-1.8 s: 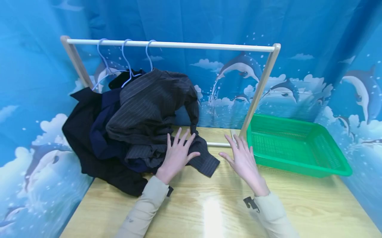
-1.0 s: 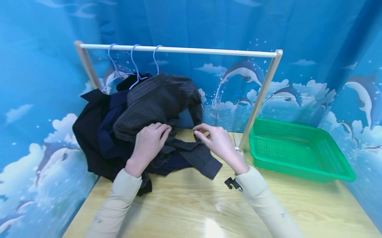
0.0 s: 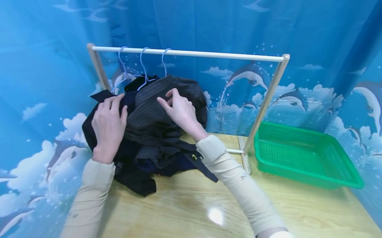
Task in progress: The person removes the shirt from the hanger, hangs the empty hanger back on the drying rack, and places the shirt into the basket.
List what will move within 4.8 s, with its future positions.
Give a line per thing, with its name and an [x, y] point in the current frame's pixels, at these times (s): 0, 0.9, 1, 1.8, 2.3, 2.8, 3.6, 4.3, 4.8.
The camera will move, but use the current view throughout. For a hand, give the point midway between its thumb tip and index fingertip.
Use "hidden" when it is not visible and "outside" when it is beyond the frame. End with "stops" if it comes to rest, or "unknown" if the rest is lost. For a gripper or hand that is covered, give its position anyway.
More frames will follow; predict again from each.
gray pinstriped shirt: [162, 119] [163, 129] [164, 129] [180, 125] [190, 129] [198, 132] [210, 139] [216, 143] [221, 150]
light blue wire hanger: [166, 75] [168, 77] [169, 76] [188, 67] [210, 77] [222, 95] [242, 115] [249, 120] [248, 129]
left hand: [123, 98] [129, 101] [129, 101] [131, 101] [132, 101] [132, 102] [132, 102] [142, 99] [186, 111]
right hand: [161, 97] [156, 96] [158, 96] [182, 90] [207, 100] [223, 116] [249, 131] [260, 134] [263, 140]

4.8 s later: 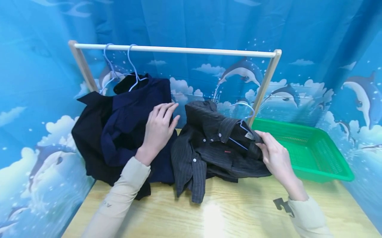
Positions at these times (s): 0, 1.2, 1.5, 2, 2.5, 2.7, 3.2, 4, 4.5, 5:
gray pinstriped shirt: [214, 149] [211, 148] [214, 151] [217, 158] [218, 156] [219, 157] [215, 163] [211, 161] stops
light blue wire hanger: [241, 127] [229, 117] [232, 117] [233, 126] [237, 123] [234, 124] [216, 132] [202, 128] [206, 136] [203, 132]
left hand: [177, 110] [181, 121] [186, 129] [189, 139] [184, 136] [184, 137] [193, 139] [181, 136] stops
right hand: [256, 138] [262, 133] [271, 130] [270, 137] [274, 137] [271, 138] [256, 142] [268, 136] [273, 137] [272, 135]

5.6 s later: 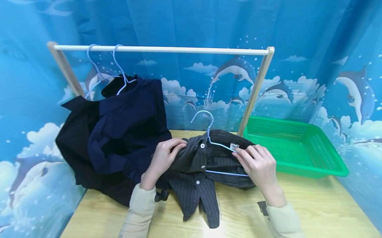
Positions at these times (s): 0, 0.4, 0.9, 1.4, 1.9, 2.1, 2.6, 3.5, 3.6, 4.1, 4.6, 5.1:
light blue wire hanger: [210, 143] [217, 139] [257, 128] [268, 120] [242, 114] [235, 102] [227, 80] [220, 83] stops
left hand: [185, 144] [184, 144] [169, 137] [166, 136] [171, 138] [172, 139] [175, 140] [177, 141] [177, 141] [186, 144] [195, 148] [204, 153]
right hand: [235, 151] [245, 146] [290, 139] [299, 137] [270, 127] [263, 113] [253, 96] [242, 106] [236, 111] [192, 146] [198, 150] [223, 165]

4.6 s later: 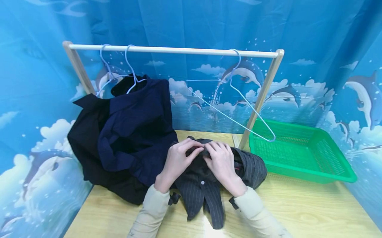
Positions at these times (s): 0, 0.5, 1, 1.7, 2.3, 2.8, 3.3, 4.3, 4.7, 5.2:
gray pinstriped shirt: [205, 173] [212, 174] [216, 177] [210, 177] [219, 178] [217, 179] [219, 179] [238, 179] [266, 173] [294, 160]
left hand: [202, 148] [210, 153] [213, 171] [184, 171] [217, 168] [213, 179] [213, 174] [232, 169] [260, 161] [284, 153]
right hand: [204, 150] [229, 166] [223, 177] [219, 179] [224, 190] [224, 179] [225, 179] [243, 175] [271, 166] [304, 152]

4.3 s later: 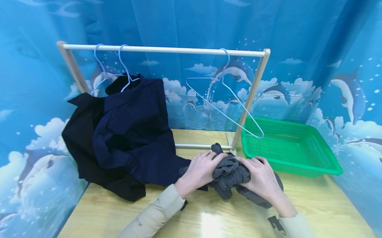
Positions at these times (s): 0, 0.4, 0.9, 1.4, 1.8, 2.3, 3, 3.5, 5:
gray pinstriped shirt: [230, 174] [256, 167] [283, 154] [282, 142] [275, 148] [275, 151] [270, 150] [274, 152] [277, 157]
left hand: [225, 165] [250, 156] [273, 148] [268, 139] [261, 146] [263, 154] [245, 153] [260, 150] [205, 145]
right hand: [235, 169] [260, 160] [291, 146] [291, 137] [282, 145] [285, 147] [277, 151] [272, 158] [222, 152]

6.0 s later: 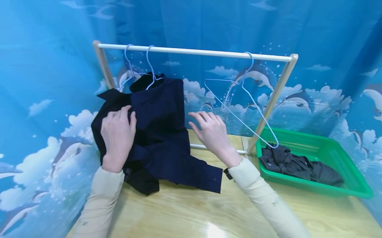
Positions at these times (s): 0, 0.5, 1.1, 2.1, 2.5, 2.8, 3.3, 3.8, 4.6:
navy blue shirt: [156, 131] [167, 135] [175, 142] [196, 142] [204, 148] [208, 155] [205, 153] [208, 161] [209, 162]
light blue wire hanger: [154, 80] [160, 82] [166, 83] [202, 90] [210, 111] [219, 120] [209, 112] [209, 127] [203, 130]
left hand: [130, 108] [150, 113] [165, 124] [160, 100] [167, 103] [169, 119] [158, 122] [174, 138] [192, 134]
right hand: [188, 118] [167, 98] [167, 107] [220, 116] [236, 134] [246, 141] [250, 135] [252, 141] [245, 146]

